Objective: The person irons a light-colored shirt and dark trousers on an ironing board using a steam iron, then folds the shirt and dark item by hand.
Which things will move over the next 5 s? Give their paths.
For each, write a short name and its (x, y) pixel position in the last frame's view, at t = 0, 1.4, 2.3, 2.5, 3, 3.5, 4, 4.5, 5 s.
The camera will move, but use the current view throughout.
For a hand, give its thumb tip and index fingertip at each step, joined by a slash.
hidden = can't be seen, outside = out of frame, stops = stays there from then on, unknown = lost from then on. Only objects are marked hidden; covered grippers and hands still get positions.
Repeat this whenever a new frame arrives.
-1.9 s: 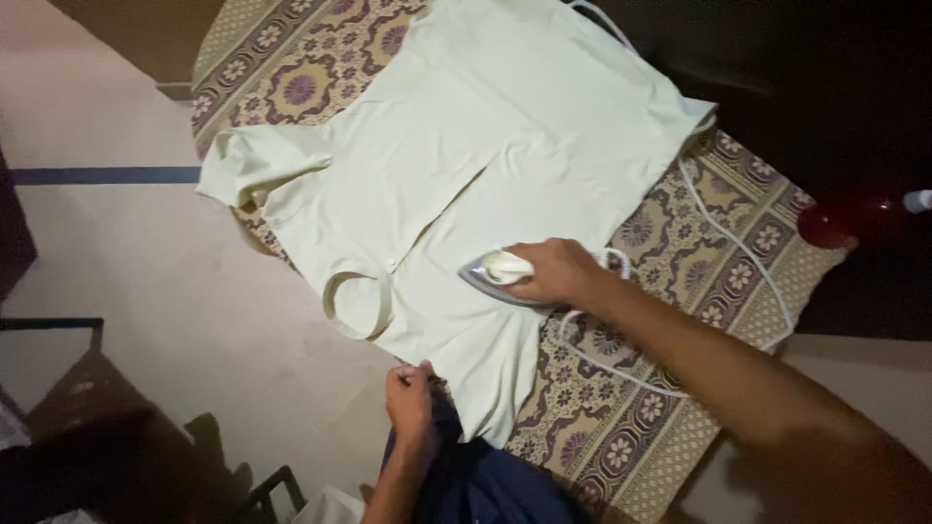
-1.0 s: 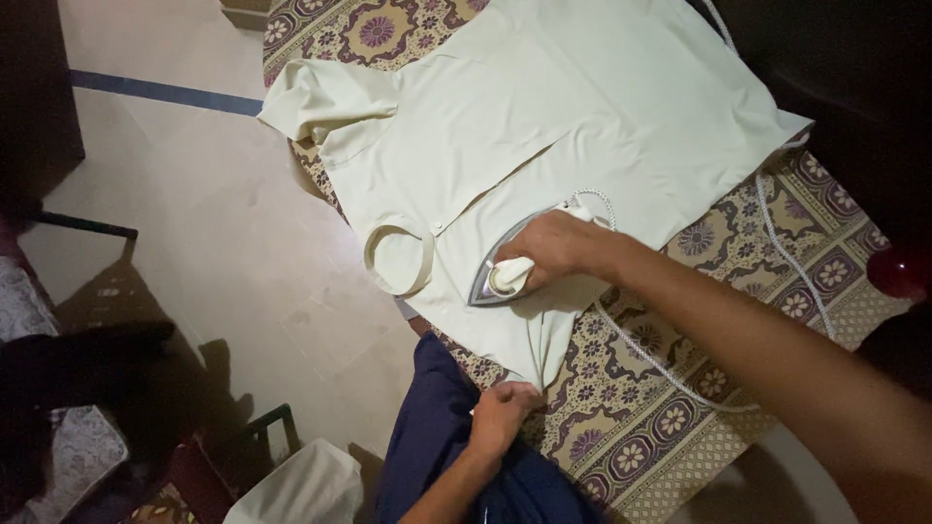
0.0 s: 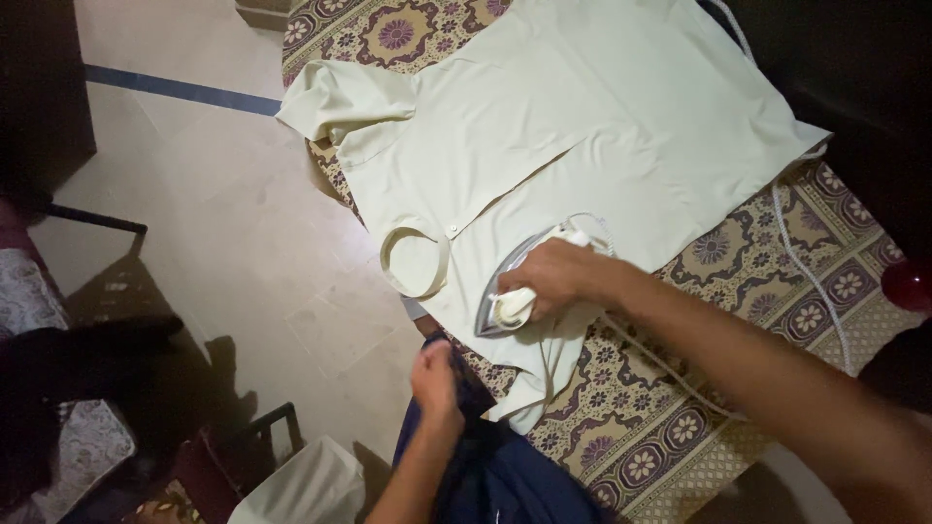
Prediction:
white and grey steam iron: (527, 288) (502, 250) (516, 236) (515, 247) (494, 273) (566, 248) (572, 252) (618, 292) (611, 287)
light cream shirt: (553, 170) (553, 170) (559, 152) (556, 156) (562, 157) (561, 157) (577, 156) (571, 166) (579, 170)
left hand: (445, 348)/(449, 346) (408, 319)/(402, 316) (427, 290)/(418, 291) (424, 294)/(413, 285) (426, 304)/(393, 283) (530, 357)/(533, 337) (538, 350)/(524, 332) (524, 348)/(521, 337) (525, 349)/(523, 343)
right hand: (530, 334)/(504, 298) (489, 283)/(481, 249) (507, 255)/(498, 219) (506, 274)/(493, 235) (485, 298)/(467, 270) (557, 281)/(543, 237) (564, 283)/(554, 243) (607, 305)/(618, 264) (592, 294)/(608, 260)

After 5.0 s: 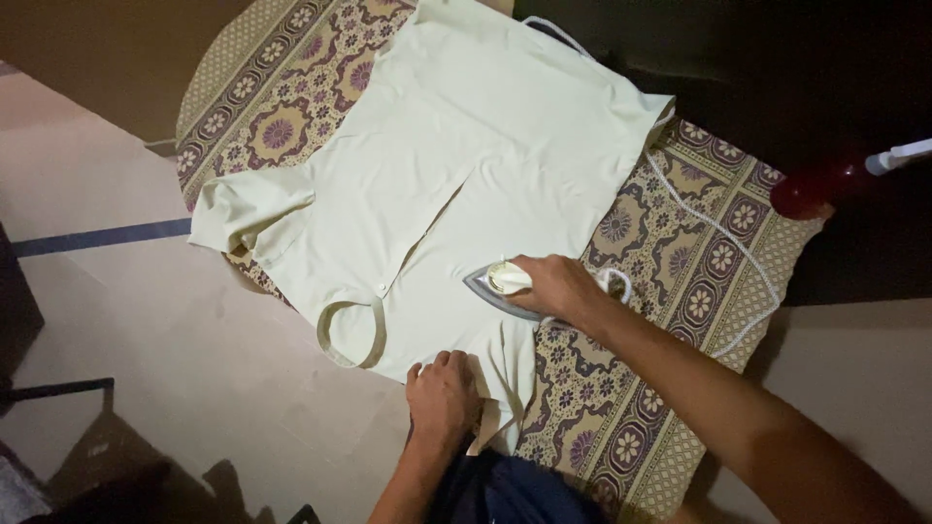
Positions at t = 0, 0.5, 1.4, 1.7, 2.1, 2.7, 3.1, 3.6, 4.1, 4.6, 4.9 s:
white and grey steam iron: (524, 288) (552, 286) (518, 206) (503, 176) (512, 218) (397, 147) (405, 117) (378, 71) (392, 100) stops
light cream shirt: (454, 196) (460, 200) (448, 177) stops
left hand: (466, 375)/(464, 369) (466, 362)/(460, 323) (420, 311)/(393, 263) (419, 316)/(388, 264) (408, 312)/(384, 262) (413, 311)/(399, 260) (391, 245)/(370, 204) (352, 224)/(323, 183) (301, 267)/(289, 228) (298, 270)/(261, 237) (302, 265)/(252, 235)
right hand: (508, 301)/(515, 265) (541, 296)/(547, 261) (495, 195)/(521, 184) (482, 158)/(510, 150) (490, 197)/(520, 193) (373, 143)/(396, 121) (385, 116)/(409, 92) (350, 59)/(377, 47) (366, 92)/(394, 75) (370, 92)/(401, 78) (369, 88)/(402, 73)

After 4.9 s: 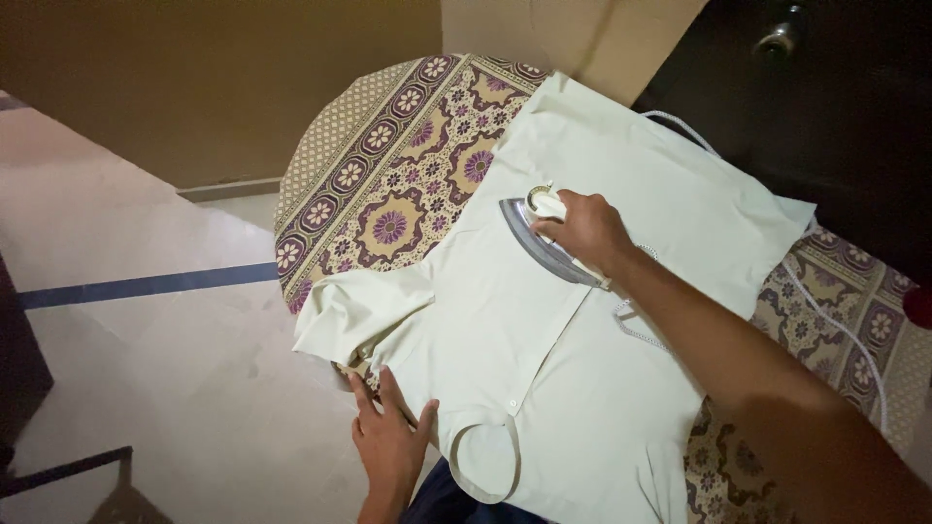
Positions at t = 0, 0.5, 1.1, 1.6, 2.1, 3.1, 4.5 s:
white and grey steam iron: (553, 237) (553, 239) (513, 202) (506, 249) (472, 238) (448, 256) (438, 239)
left hand: (434, 404)/(382, 369) (435, 402)/(380, 366) (435, 407)/(378, 369) (434, 412)/(381, 372) (433, 412)/(378, 371) (387, 281)/(374, 273) (364, 391)/(372, 393)
right hand: (530, 230)/(559, 212) (531, 232)/(557, 216) (490, 190)/(516, 174) (487, 230)/(508, 214) (452, 217)/(470, 202) (424, 242)/(437, 226) (412, 242)/(428, 213)

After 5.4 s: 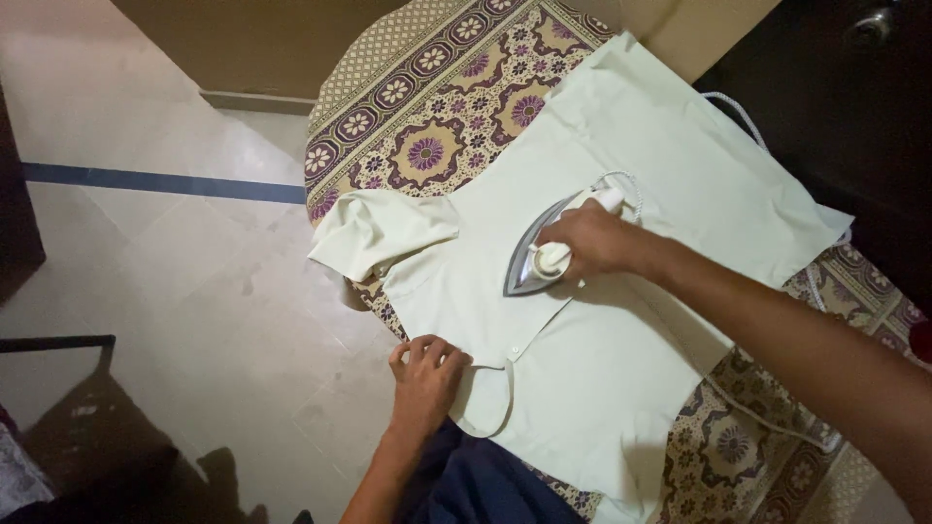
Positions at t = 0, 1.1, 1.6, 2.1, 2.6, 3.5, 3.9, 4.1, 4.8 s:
white and grey steam iron: (562, 245) (535, 278) (529, 284) (527, 285) (532, 289) (564, 265) (552, 283) (530, 284) (493, 306)
light cream shirt: (597, 269) (597, 269) (597, 269) (597, 269) (597, 269) (597, 269) (623, 280) (619, 278) (607, 275)
left hand: (459, 367)/(466, 359) (469, 370)/(468, 357) (465, 367)/(468, 357) (466, 369)/(469, 359) (467, 367)/(467, 357) (435, 318)/(416, 307) (419, 289)/(403, 296) (404, 296)/(397, 302) (451, 393)/(446, 383)
right hand: (558, 289)/(544, 249) (550, 330)/(521, 294) (542, 333)/(515, 301) (544, 335)/(516, 306) (544, 336)/(522, 305) (572, 312)/(549, 271) (561, 330)/(536, 292) (532, 319)/(508, 286) (488, 339)/(472, 302)

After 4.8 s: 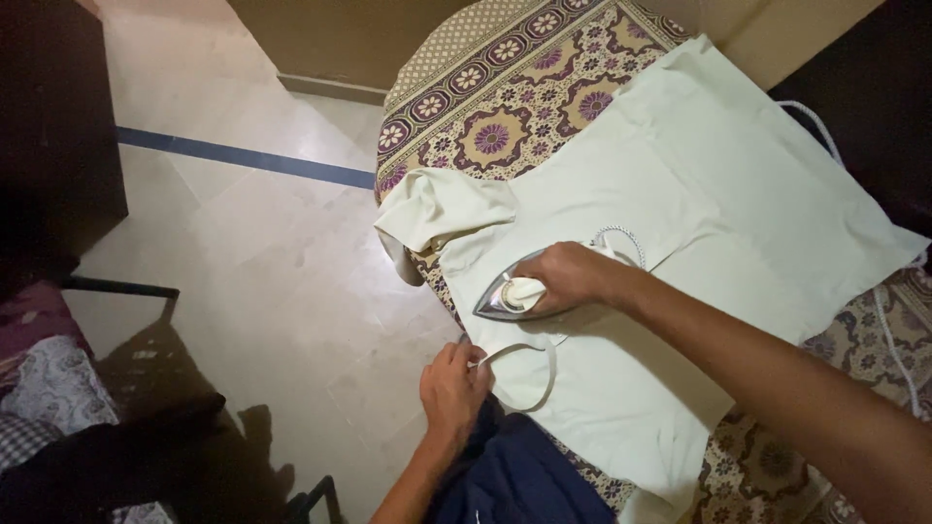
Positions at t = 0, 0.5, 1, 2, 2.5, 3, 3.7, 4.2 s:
white and grey steam iron: (536, 287) (490, 309) (523, 289) (540, 268) (480, 277) (529, 277) (604, 216) (574, 171)
left hand: (485, 368)/(481, 357) (492, 388)/(485, 390) (476, 390)/(473, 389) (483, 372)/(474, 379) (453, 356)/(448, 369) (511, 362)/(503, 365) (504, 317)/(505, 300) (516, 309)/(525, 278)
right hand: (528, 317)/(515, 282) (480, 339)/(469, 310) (515, 321)/(499, 283) (530, 292)/(520, 257) (463, 302)/(451, 267) (527, 304)/(511, 272) (585, 219)/(601, 190) (553, 165)/(582, 146)

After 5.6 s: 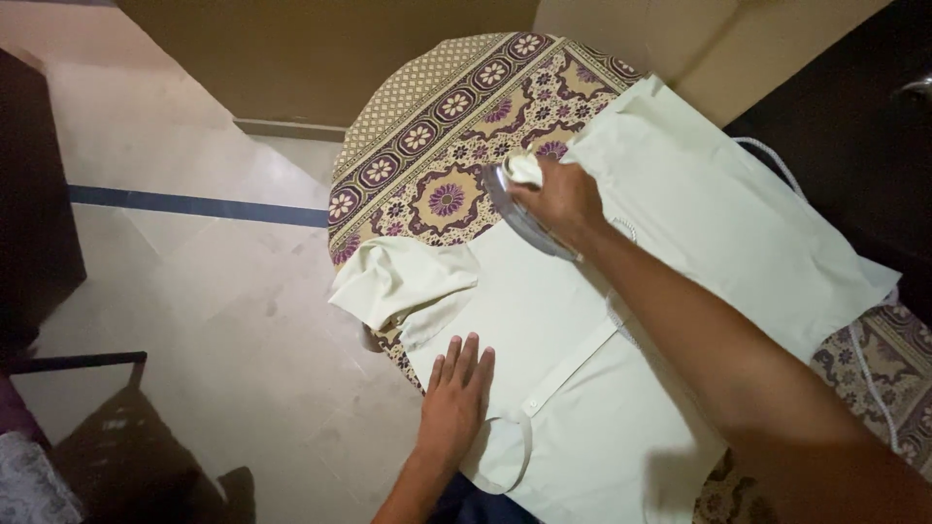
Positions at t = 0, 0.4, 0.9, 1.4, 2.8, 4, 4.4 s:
white and grey steam iron: (534, 207) (542, 219) (605, 276) (576, 313) (564, 317) (532, 195) (629, 325)
left hand: (480, 385)/(486, 349) (481, 385)/(487, 351) (478, 387)/(487, 352) (489, 395)/(481, 360) (477, 389)/(477, 374) (478, 407)/(477, 382) (481, 402)/(483, 381)
right hand: (512, 190)/(532, 173) (515, 210)/(537, 187) (600, 309)/(590, 265) (582, 345)/(560, 319) (575, 348)/(548, 321) (514, 198)/(522, 177) (618, 331)/(627, 297)

